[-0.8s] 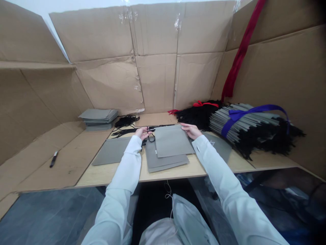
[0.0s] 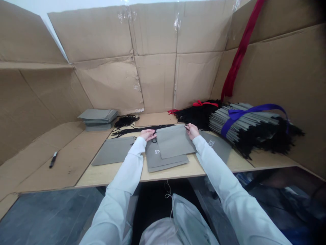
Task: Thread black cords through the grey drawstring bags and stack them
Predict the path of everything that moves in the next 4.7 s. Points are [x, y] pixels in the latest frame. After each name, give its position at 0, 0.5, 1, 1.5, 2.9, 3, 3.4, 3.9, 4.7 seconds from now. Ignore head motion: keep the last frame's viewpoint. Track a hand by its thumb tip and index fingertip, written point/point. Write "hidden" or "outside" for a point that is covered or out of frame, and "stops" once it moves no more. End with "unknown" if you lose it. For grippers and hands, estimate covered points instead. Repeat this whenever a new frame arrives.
grey drawstring bag: [175, 141] [175, 141] [175, 141] [176, 141] [164, 142] [163, 142] [152, 143] [146, 141] [153, 139]
long metal threading needle: [186, 126] [187, 126] [188, 126] [188, 125] [192, 120] [193, 121] [190, 121] [177, 123] hidden
black cord: [154, 138] [155, 136] [154, 136] [155, 137] [143, 130] [143, 130] [132, 132] [126, 133] [169, 120]
right hand: [189, 122]/[188, 125] [192, 124]/[191, 125] [192, 124]/[191, 124] [191, 123]/[190, 124] [213, 117]/[211, 119] [213, 117]/[211, 119] [214, 116]/[213, 118] [199, 118]/[199, 120] [176, 125]/[177, 120]

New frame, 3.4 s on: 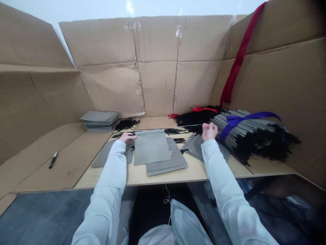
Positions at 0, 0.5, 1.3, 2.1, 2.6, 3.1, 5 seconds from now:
grey drawstring bag: [151, 146] [146, 144] [153, 142] [157, 146] [156, 146] [162, 147] [156, 139]
long metal threading needle: [190, 126] [177, 127] hidden hidden hidden hidden hidden
black cord: [132, 135] [126, 135] [168, 124] [171, 129] [171, 130] [174, 131] [176, 125]
left hand: [137, 137]/[135, 137] [131, 135]/[129, 135] [136, 132]/[135, 131] [140, 135]/[138, 135] [141, 135]/[140, 135] [137, 137]/[137, 137] [124, 126]/[122, 124]
right hand: [213, 122]/[212, 124] [198, 123]/[198, 125] [176, 129]/[176, 124] [174, 128]/[174, 128] [174, 129]/[173, 129] [178, 131]/[177, 130] [183, 126]/[184, 125]

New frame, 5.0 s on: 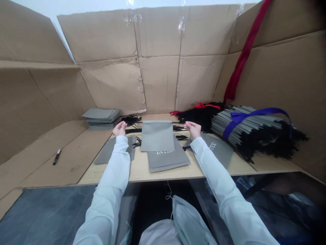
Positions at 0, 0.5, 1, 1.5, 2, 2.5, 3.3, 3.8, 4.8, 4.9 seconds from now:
grey drawstring bag: [157, 136] [165, 145] [168, 148] [181, 150] stops
grey drawstring bag: [108, 150] [108, 150] [108, 150] [108, 150] [117, 151] [124, 146] [161, 150] stops
long metal threading needle: hidden [168, 128] [168, 128] [168, 128] hidden hidden [169, 111] [175, 104] [174, 119] [169, 120]
black cord: [178, 122] [183, 135] [183, 135] [182, 137] hidden hidden hidden hidden hidden hidden
black cord: hidden hidden hidden hidden hidden [169, 128] [170, 122] [166, 116] [168, 131] [163, 130]
left hand: [125, 123]/[123, 121] [136, 135]/[135, 132] unknown
right hand: [185, 123]/[186, 122] [187, 132]/[188, 132] [188, 132]/[187, 134] [181, 131]/[183, 133] [179, 127]/[179, 125] [172, 131]/[173, 130] [175, 120]/[177, 118] [183, 113]/[186, 111] [182, 123]/[183, 125] [177, 123]/[175, 124]

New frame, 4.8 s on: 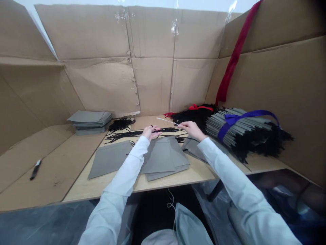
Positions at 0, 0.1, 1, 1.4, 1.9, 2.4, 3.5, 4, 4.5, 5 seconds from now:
long metal threading needle: [170, 122] [166, 123] [174, 129] [174, 129] [174, 129] [174, 129] [174, 129] [174, 130] [174, 129] [169, 131]
left hand: [156, 126]/[156, 126] [155, 127]/[157, 127] [156, 130]/[157, 130] [156, 130]/[157, 131] [156, 131]/[157, 131] [155, 130]/[157, 131] [157, 137]/[154, 127] [156, 134]/[156, 131] [157, 133]/[156, 130] unknown
right hand: [179, 126]/[179, 128] [173, 126]/[171, 127] [175, 130]/[172, 128] [177, 130]/[173, 128] [176, 131]/[172, 129] [176, 131]/[171, 130] [177, 132]/[173, 132] [176, 133]/[172, 132] [176, 132]/[172, 132] [169, 133]/[165, 130]

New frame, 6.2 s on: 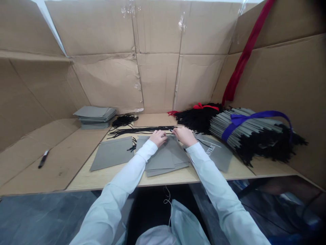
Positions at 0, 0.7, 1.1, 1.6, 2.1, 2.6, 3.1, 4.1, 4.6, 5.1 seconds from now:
long metal threading needle: [183, 137] [181, 132] [185, 131] [195, 123] [194, 117] [193, 119] [193, 122] [174, 120] [167, 124] hidden
black cord: [197, 140] [197, 140] [198, 140] [174, 131] [171, 131] [170, 133] [171, 135] hidden hidden hidden
left hand: [166, 141]/[167, 139] [160, 130]/[161, 130] [160, 128]/[160, 127] [162, 129]/[163, 128] [165, 131]/[164, 130] [166, 134]/[167, 134] [168, 136]/[168, 136] [162, 130]/[162, 131] [161, 130]/[160, 131] [160, 127]/[160, 128]
right hand: [173, 132]/[175, 133] [170, 132]/[171, 133] [168, 131]/[170, 131] [169, 127]/[172, 128] [171, 130]/[172, 129] [172, 132]/[173, 133] [171, 140]/[171, 136] [191, 109]/[191, 109] [175, 117]/[176, 118] [165, 122]/[167, 124]

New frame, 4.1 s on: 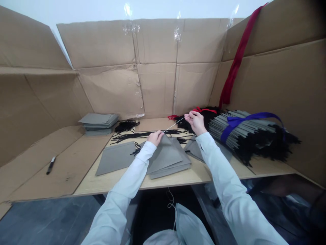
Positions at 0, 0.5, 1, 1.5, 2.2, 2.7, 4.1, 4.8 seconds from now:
grey drawstring bag: [164, 154] [164, 155] [163, 151] [166, 145] [170, 142] [171, 142] [178, 152] [175, 144]
long metal threading needle: [175, 124] [168, 127] hidden hidden hidden hidden hidden hidden
black cord: hidden hidden hidden hidden [151, 133] [152, 135] [156, 145] hidden
left hand: [163, 134]/[164, 134] [162, 134]/[162, 135] [162, 131]/[161, 132] [153, 131]/[153, 128] [150, 130]/[148, 127] [154, 131]/[150, 129] [158, 146]/[157, 145] [127, 140]/[126, 139]
right hand: [190, 113]/[190, 113] [175, 121]/[176, 122] [166, 126]/[167, 128] [173, 126]/[176, 125] [181, 126]/[186, 125] [182, 126]/[186, 126] [179, 131]/[181, 129] [184, 129]/[188, 128]

